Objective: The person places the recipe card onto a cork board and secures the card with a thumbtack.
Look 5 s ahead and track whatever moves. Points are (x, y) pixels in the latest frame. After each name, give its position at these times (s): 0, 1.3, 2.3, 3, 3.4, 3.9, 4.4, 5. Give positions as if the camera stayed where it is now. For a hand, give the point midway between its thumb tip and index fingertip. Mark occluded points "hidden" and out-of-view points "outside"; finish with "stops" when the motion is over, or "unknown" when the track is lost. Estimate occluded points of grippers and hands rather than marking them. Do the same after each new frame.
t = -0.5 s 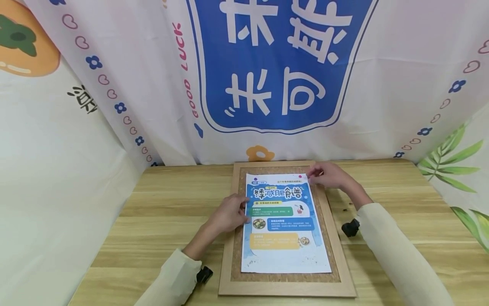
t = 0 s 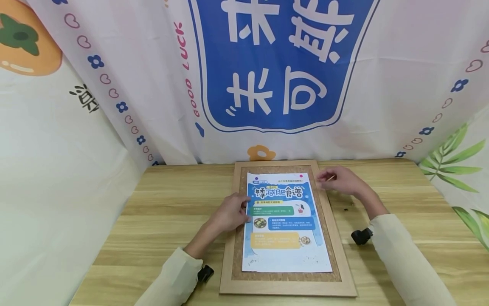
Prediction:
pink thumbtack: hidden hidden (360, 212) (361, 212) (361, 211) (360, 211) (360, 210) (350, 209)
right hand: (311, 182) (334, 204) (346, 208) (348, 213) (347, 213) (347, 213) (347, 212) (337, 209)

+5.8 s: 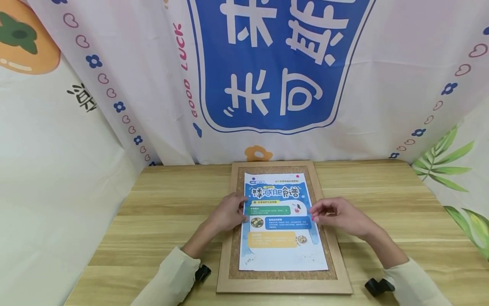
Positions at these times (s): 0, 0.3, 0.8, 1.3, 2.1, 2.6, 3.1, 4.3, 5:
pink thumbtack: (315, 218) (308, 222) (299, 223) (291, 226) (266, 238) (255, 247) (255, 256) stops
right hand: (305, 217) (297, 220) (289, 222) (280, 225) (256, 237) (244, 245) (245, 257) (245, 261) (245, 262)

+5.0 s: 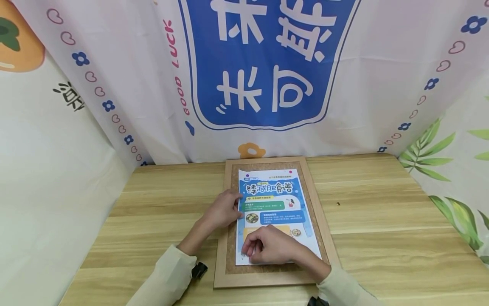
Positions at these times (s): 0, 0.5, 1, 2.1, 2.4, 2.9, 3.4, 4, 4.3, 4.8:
right hand: (241, 258) (241, 256) (241, 255) (240, 254) (240, 254) (240, 253) (239, 253) (239, 254) (240, 254) (250, 248)

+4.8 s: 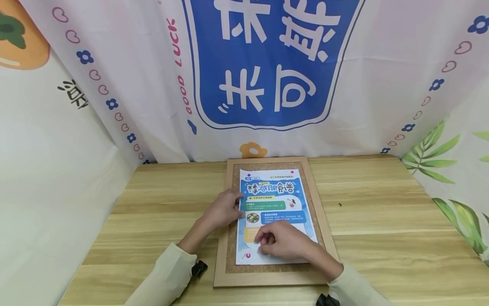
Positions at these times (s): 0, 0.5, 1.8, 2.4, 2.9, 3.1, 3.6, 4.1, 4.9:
right hand: (251, 248) (265, 242) (291, 228) (304, 218) (322, 208) (325, 207) (330, 204) (335, 201) (331, 201)

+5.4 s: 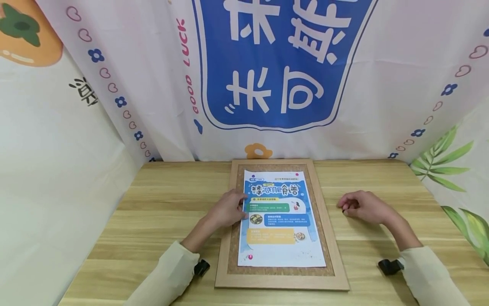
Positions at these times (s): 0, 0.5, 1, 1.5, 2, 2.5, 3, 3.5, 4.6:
black thumbtack: (343, 211) (335, 215) (331, 218) (325, 225) (321, 232) (317, 238) (313, 245) (307, 252) (303, 258)
right hand: (333, 210) (325, 214) (322, 216) (315, 222) (311, 229) (308, 236) (304, 242) (298, 250) (295, 256)

